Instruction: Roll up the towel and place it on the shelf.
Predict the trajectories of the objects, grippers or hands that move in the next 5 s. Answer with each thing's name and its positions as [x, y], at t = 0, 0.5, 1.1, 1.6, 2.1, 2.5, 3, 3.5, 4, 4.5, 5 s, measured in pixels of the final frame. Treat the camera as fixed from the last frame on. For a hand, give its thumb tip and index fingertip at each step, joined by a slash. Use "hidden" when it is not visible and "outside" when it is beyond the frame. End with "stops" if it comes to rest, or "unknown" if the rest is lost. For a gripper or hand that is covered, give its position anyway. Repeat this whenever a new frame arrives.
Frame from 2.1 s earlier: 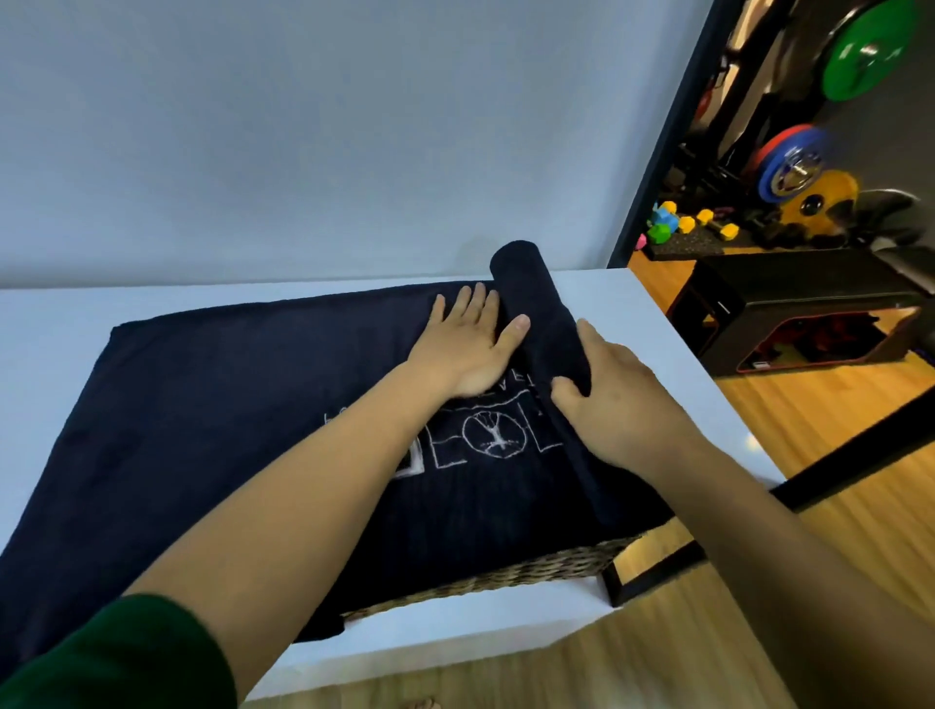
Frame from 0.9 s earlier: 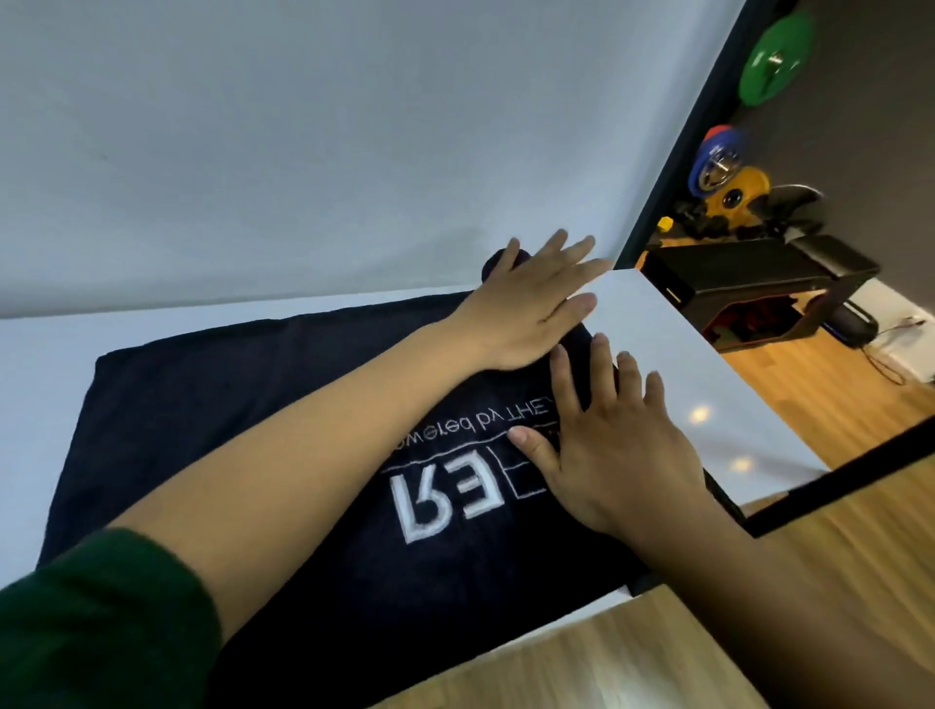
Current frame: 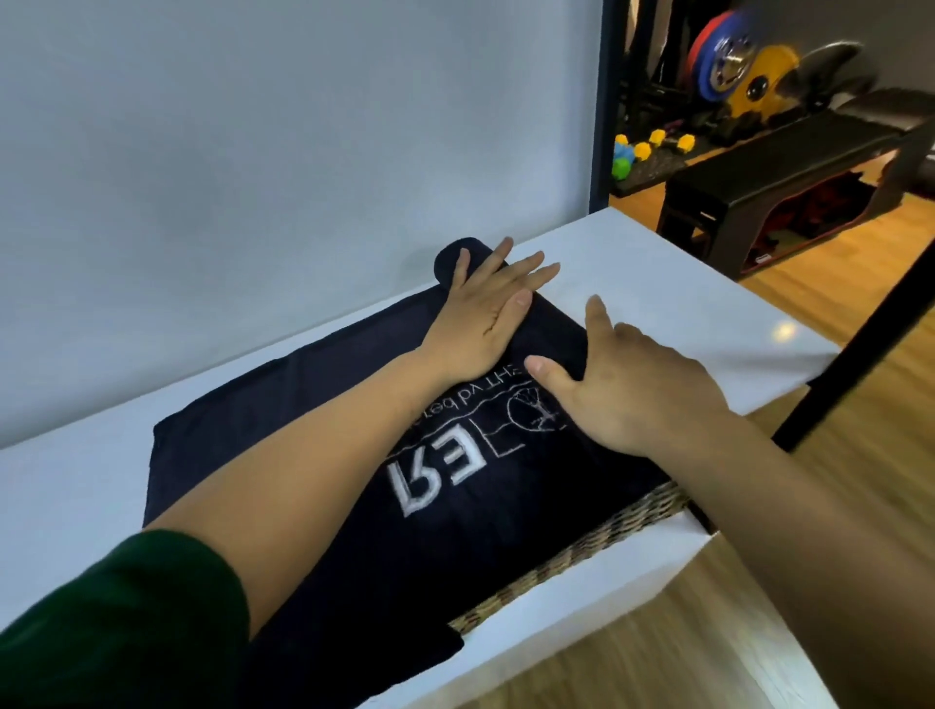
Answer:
navy towel with white logo: [438, 439] [419, 438] [365, 460] [396, 442] [450, 432] [388, 445] [365, 457] [405, 431] [386, 449] [366, 446] [403, 430]
left hand: [523, 290]/[550, 270] [492, 329]/[521, 284] [398, 386]/[428, 331] [420, 353]/[457, 308] [489, 315]/[532, 291] [394, 360]/[437, 318] [339, 419]/[376, 358] [383, 387]/[423, 325] [413, 384]/[453, 328] [370, 422]/[405, 361] [441, 293]/[416, 316]
right hand: [532, 353]/[588, 294] [480, 387]/[538, 304] [354, 474]/[435, 393] [422, 416]/[462, 345] [498, 366]/[564, 351] [381, 435]/[465, 366] [403, 412]/[450, 375] [444, 385]/[502, 328] [399, 417]/[438, 344] [378, 432]/[450, 354] [424, 420]/[479, 362]

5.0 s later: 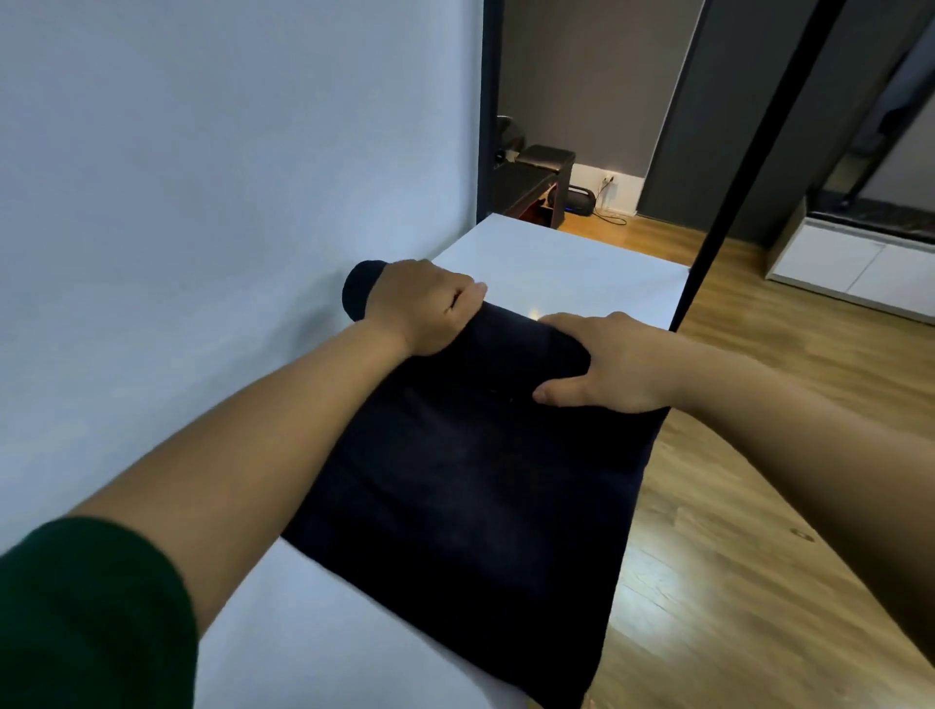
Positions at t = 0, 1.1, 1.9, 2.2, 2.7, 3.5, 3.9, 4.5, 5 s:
navy towel with white logo: [482, 417] [482, 413] [502, 393] [504, 368] [488, 358] [467, 386] [477, 402] [483, 389] [503, 434]
left hand: [483, 277]/[448, 310] [446, 391]/[443, 308] [437, 391]/[447, 317] [456, 344]/[480, 290] [448, 358]/[477, 294] [436, 377]/[447, 329] [435, 398]/[440, 328] [443, 397]/[442, 332] [483, 453]/[445, 390]
right hand: [532, 383]/[530, 329] [546, 419]/[536, 307] [576, 412]/[571, 294] [573, 394]/[575, 315] [518, 383]/[525, 312] [496, 386]/[509, 306] [517, 425]/[529, 347] [525, 385]/[499, 301] [547, 404]/[502, 323]

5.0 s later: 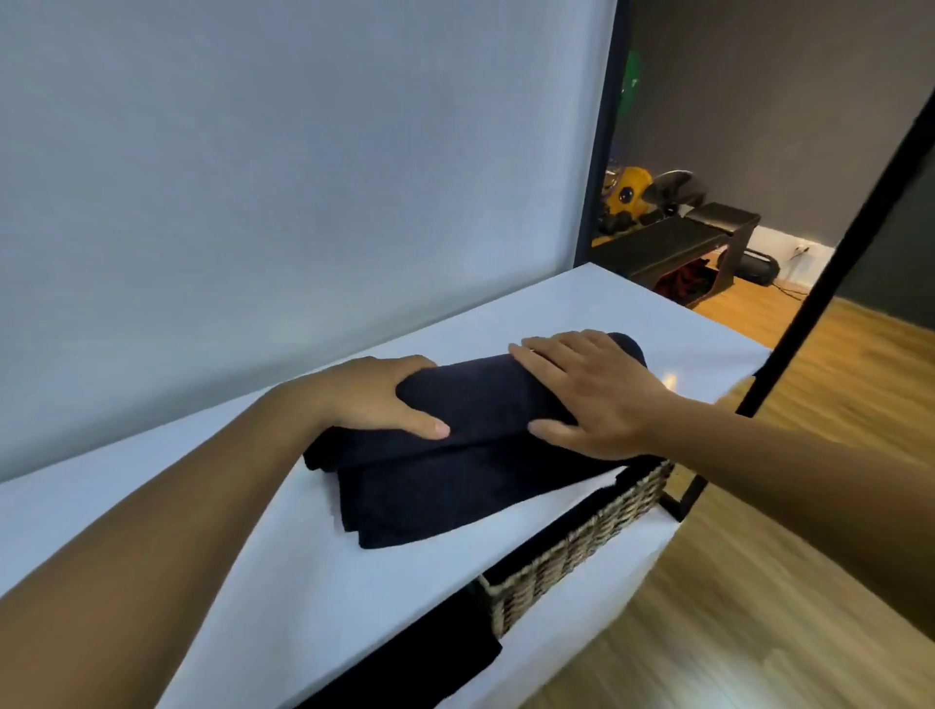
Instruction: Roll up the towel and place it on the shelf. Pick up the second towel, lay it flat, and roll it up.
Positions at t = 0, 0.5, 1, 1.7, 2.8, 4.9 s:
navy towel with white logo: [475, 424] [458, 437] [105, 588] outside outside outside
plain navy towel: [416, 658] [416, 658] [416, 658] [416, 658] [416, 658] outside
left hand: [450, 430]/[450, 382] [444, 497]/[409, 408] outside/[84, 633] outside outside outside
right hand: [531, 418]/[516, 345] [511, 397]/[466, 340] [53, 563]/[139, 459] outside outside [706, 528]/[649, 480]

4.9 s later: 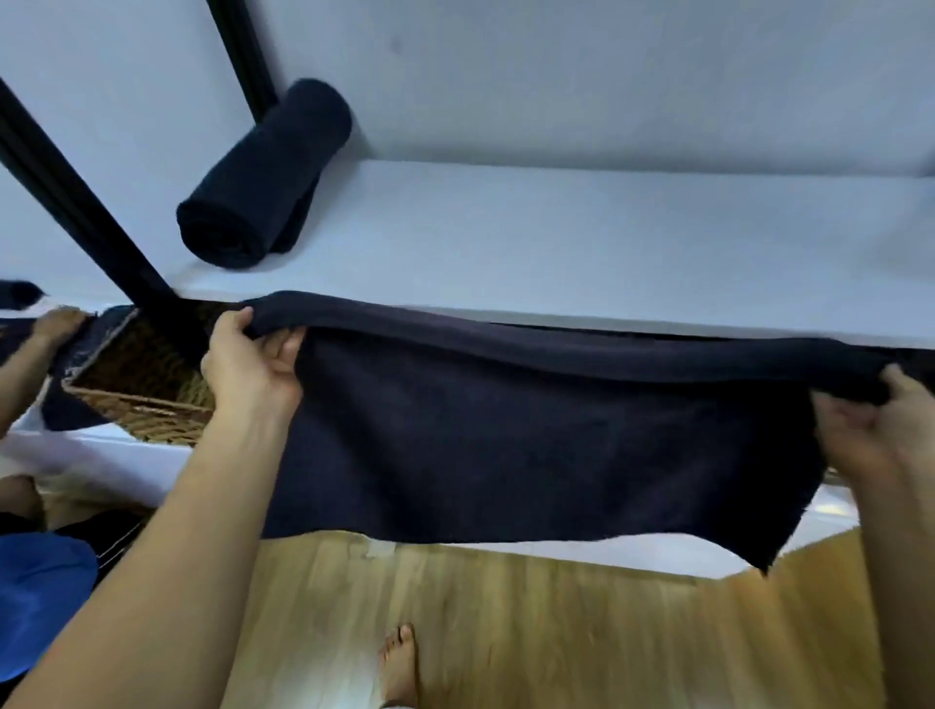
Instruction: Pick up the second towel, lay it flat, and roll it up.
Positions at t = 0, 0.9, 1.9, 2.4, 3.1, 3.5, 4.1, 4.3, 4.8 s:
plain navy towel: [541, 431] [582, 334] [575, 267] [582, 260] [570, 289] [593, 293] [746, 296] [755, 292] [780, 287]
left hand: [256, 315]/[259, 310] [468, 216]/[448, 195] [504, 232]/[478, 204] [539, 236]/[515, 208] [639, 202]/[639, 193] [787, 223]/[775, 194] outside outside [906, 206]/outside
right hand: [932, 398]/[881, 379] [758, 233]/[766, 212] [730, 237]/[741, 221] [675, 245]/[686, 222] [843, 256]/[871, 243] [846, 255]/[872, 235] outside outside outside

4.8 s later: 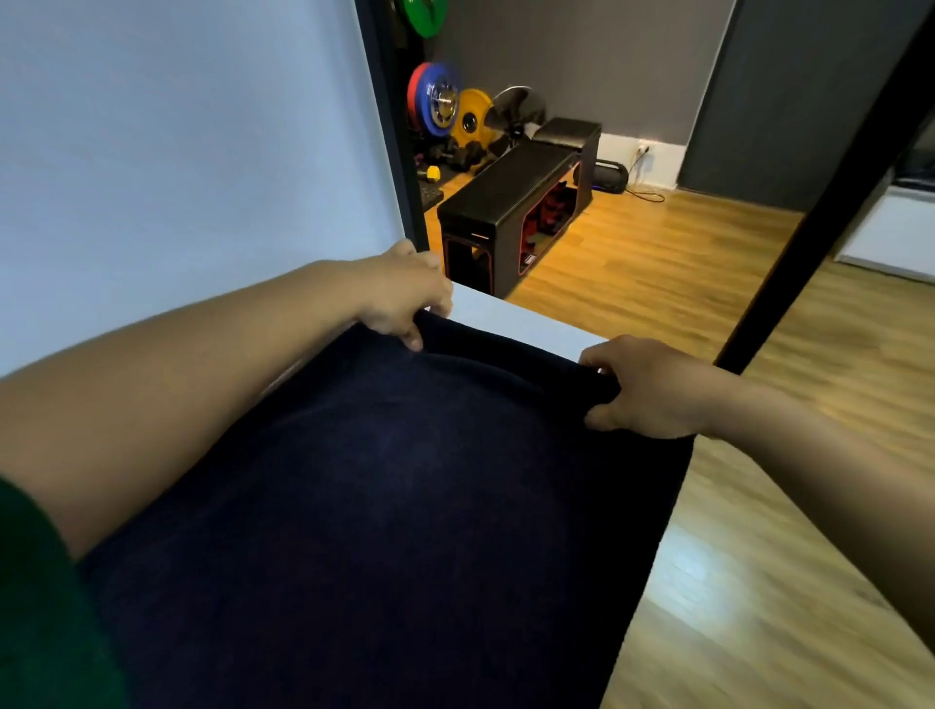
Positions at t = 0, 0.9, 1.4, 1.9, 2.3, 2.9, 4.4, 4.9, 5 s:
plain navy towel: [402, 504] [410, 508] [423, 511] [430, 486] [412, 497] [417, 498] [430, 491] [416, 499] [409, 508]
left hand: [418, 352]/[429, 329] [394, 324]/[401, 326] [429, 312]/[458, 293] [425, 301]/[433, 300] [378, 340]/[400, 325] [425, 324]/[449, 318] [432, 321]/[468, 313] [394, 361]/[435, 331] [392, 370]/[416, 343]
right hand: [581, 419]/[589, 396] [616, 429]/[604, 417] [584, 410]/[607, 380] [622, 397]/[628, 369] [652, 405]/[630, 402] [626, 424]/[617, 378] [588, 397]/[605, 373] [592, 418]/[598, 403] [550, 444]/[585, 454]

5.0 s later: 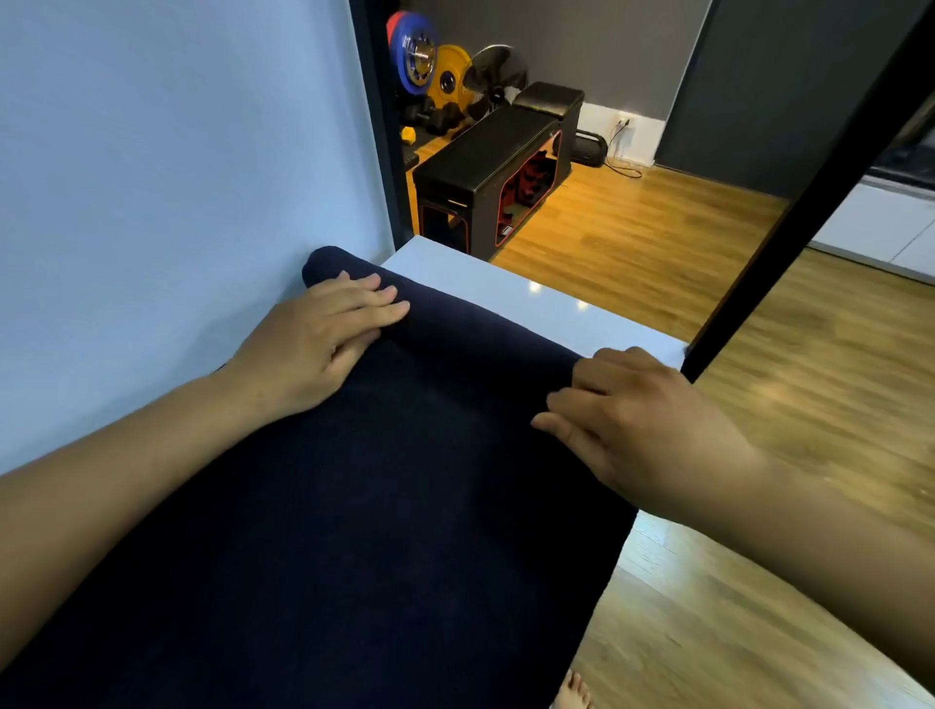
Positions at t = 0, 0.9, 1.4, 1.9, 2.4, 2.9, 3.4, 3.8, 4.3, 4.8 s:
plain navy towel: [387, 475] [412, 464] [386, 490] [425, 448] [414, 455] [401, 487] [459, 426] [443, 441] [428, 465] [415, 471]
left hand: [369, 331]/[395, 303] [390, 302]/[470, 258] [380, 322]/[408, 269] [461, 258]/[477, 250] [433, 309]/[460, 264] [381, 338]/[400, 291] [502, 238]/[518, 210] [465, 302]/[490, 256] [414, 375]/[424, 292] [416, 377]/[412, 286]
right hand: [539, 409]/[573, 420] [522, 371]/[560, 302] [474, 452]/[509, 400] [497, 368]/[539, 331] [469, 394]/[524, 305] [471, 420]/[511, 325] [534, 336]/[575, 295] [495, 396]/[547, 303] [476, 375]/[506, 297] [486, 409]/[504, 333]

